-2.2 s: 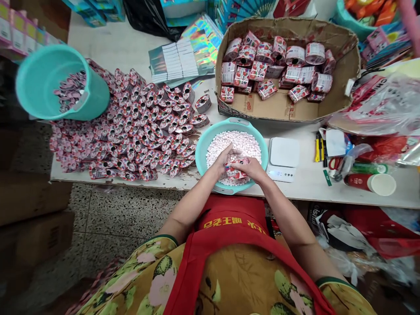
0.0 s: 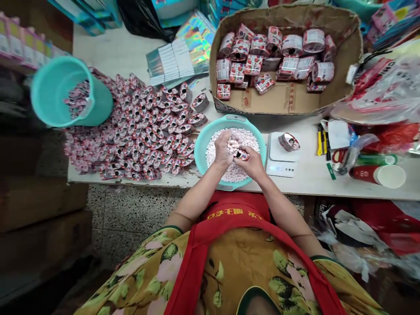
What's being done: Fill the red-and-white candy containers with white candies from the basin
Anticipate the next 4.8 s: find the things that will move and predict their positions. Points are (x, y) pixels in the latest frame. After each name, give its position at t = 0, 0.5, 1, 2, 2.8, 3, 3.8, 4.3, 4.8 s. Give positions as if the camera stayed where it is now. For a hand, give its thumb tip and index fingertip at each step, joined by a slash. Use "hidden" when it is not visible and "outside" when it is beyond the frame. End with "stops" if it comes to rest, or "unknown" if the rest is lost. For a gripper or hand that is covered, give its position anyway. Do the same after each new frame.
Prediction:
red-and-white candy container: (289, 142) (289, 142) (289, 142) (289, 142) (296, 144) (261, 153) (256, 159) (323, 174) (323, 177)
red-and-white candy container: (241, 155) (236, 150) (238, 149) (251, 159) (261, 141) (292, 144) stops
left hand: (227, 126)/(230, 137) (226, 123)/(226, 135) (226, 118)/(227, 133) (238, 129)/(235, 139) (268, 144)/(263, 147) (255, 149)/(252, 154) (227, 134)/(227, 144) (246, 133)/(241, 141) (301, 149)/(296, 145)
right hand: (234, 159)/(236, 150) (229, 155)/(232, 146) (231, 154)/(233, 144) (251, 163)/(253, 153) (289, 145)/(299, 138) (257, 158)/(263, 146) (250, 168)/(260, 153) (311, 176)/(327, 171) (314, 176)/(324, 176)

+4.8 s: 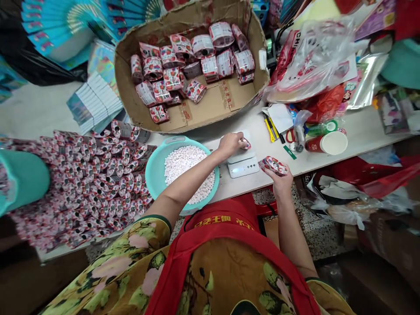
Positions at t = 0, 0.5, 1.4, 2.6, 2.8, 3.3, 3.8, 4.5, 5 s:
red-and-white candy container: (274, 166) (279, 163) (285, 167) (236, 144) (236, 144) (236, 144) (235, 142) (182, 178) (158, 159)
red-and-white candy container: (243, 143) (243, 143) (244, 144) (142, 206) (151, 206) hidden hidden hidden hidden
left hand: (247, 145)/(242, 143) (244, 131)/(240, 135) (244, 137)/(247, 135) (140, 211)/(140, 216) (151, 213)/(153, 212) (177, 164)/(176, 169) (203, 131)/(207, 146) (170, 161)/(180, 167) (160, 168)/(159, 154)
right hand: (264, 169)/(276, 163) (271, 165)/(281, 161) (276, 168)/(287, 165) (242, 150)/(255, 139) (256, 152)/(264, 147) (264, 158)/(267, 156) (230, 148)/(235, 140) (183, 185)/(186, 174) (157, 166)/(162, 152)

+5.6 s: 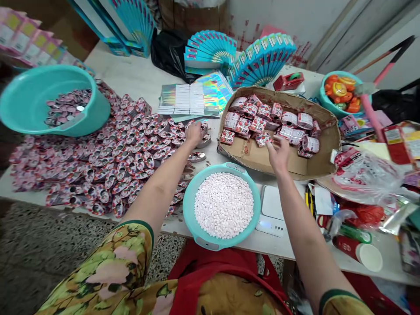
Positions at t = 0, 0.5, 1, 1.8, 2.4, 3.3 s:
red-and-white candy container: (201, 129) (202, 133) (198, 137) (198, 137) (198, 137) hidden
red-and-white candy container: (259, 124) (262, 125) (280, 193) (254, 209) (229, 206) (231, 199)
left hand: (204, 131)/(201, 127) (207, 139)/(205, 132) (211, 151)/(210, 145) unknown
right hand: (266, 143)/(271, 138) (258, 128)/(264, 121) (272, 196)/(280, 187) (246, 213)/(250, 199) (224, 211)/(227, 202) (216, 203)/(225, 198)

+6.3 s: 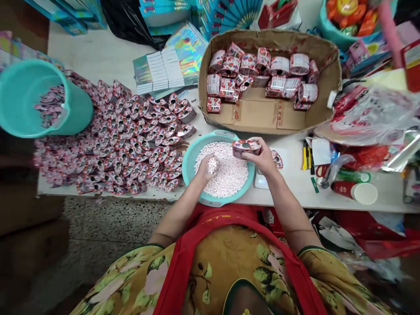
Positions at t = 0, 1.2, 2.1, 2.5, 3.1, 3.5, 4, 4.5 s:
red-and-white candy container: (276, 159) (276, 159) (276, 159) (276, 159) (276, 159) (276, 159) (283, 165) (237, 177)
red-and-white candy container: (247, 147) (222, 173) (229, 176) (239, 175) (224, 176) (258, 183) (264, 155) (276, 163)
left hand: (214, 156)/(214, 163) (210, 152)/(217, 160) (205, 150)/(212, 152) (228, 173)/(227, 173) (212, 153)/(215, 168) (231, 159)/(229, 163) (267, 163)/(263, 165) (221, 151)/(226, 164)
right hand: (242, 152)/(247, 138) (214, 178)/(218, 170) (221, 184)/(227, 172) (231, 181)/(237, 170) (218, 182)/(218, 172) (254, 188)/(260, 178) (279, 165)/(286, 161) (231, 180)/(234, 173)

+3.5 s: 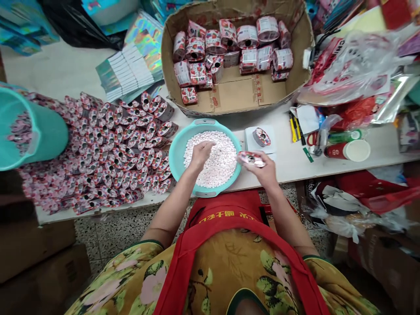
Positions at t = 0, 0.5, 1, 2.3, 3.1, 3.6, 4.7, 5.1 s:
red-and-white candy container: (261, 136) (274, 136) (227, 158) (308, 165) (299, 160) (267, 136) (266, 140) (266, 140)
red-and-white candy container: (251, 159) (252, 131) (267, 136) (267, 136) (270, 137) hidden hidden hidden
left hand: (217, 140)/(217, 146) (255, 136)/(250, 139) (203, 134)/(212, 146) (217, 141)/(216, 147) (270, 137)/(269, 139) unknown
right hand: (244, 163)/(250, 152) (270, 136)/(276, 131) (220, 161)/(224, 154) (300, 168)/(310, 161) (293, 160)/(301, 157) (259, 140)/(273, 135) (290, 154)/(293, 155) (297, 157)/(298, 157)

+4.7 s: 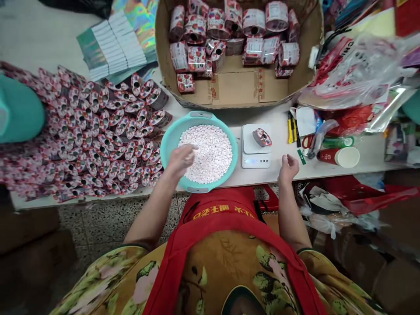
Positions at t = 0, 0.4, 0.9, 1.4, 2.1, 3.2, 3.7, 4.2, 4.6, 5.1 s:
red-and-white candy container: (262, 137) (262, 137) (262, 137) (264, 140) (167, 168) hidden hidden hidden hidden hidden
red-and-white candy container: (216, 50) (216, 50) (216, 50) (216, 50) (216, 50) (214, 45) (248, 71) (215, 157) (210, 156) (214, 151)
left hand: (194, 146)/(194, 151) (268, 142)/(264, 137) (264, 127)/(260, 130) (266, 142)/(264, 137) (165, 171)/(167, 172) (223, 165)/(225, 153) (209, 146)/(207, 143) (190, 136)/(196, 143) (198, 133)/(198, 140) (202, 126)/(201, 137)
right hand: (285, 155)/(287, 156) (291, 159)/(291, 159) (292, 157)/(292, 157) (290, 162)/(290, 162) (242, 142)/(246, 133) (212, 61)/(216, 50) (244, 68)/(249, 57) (206, 162)/(211, 151) (203, 160)/(204, 151) (207, 156)/(209, 148)

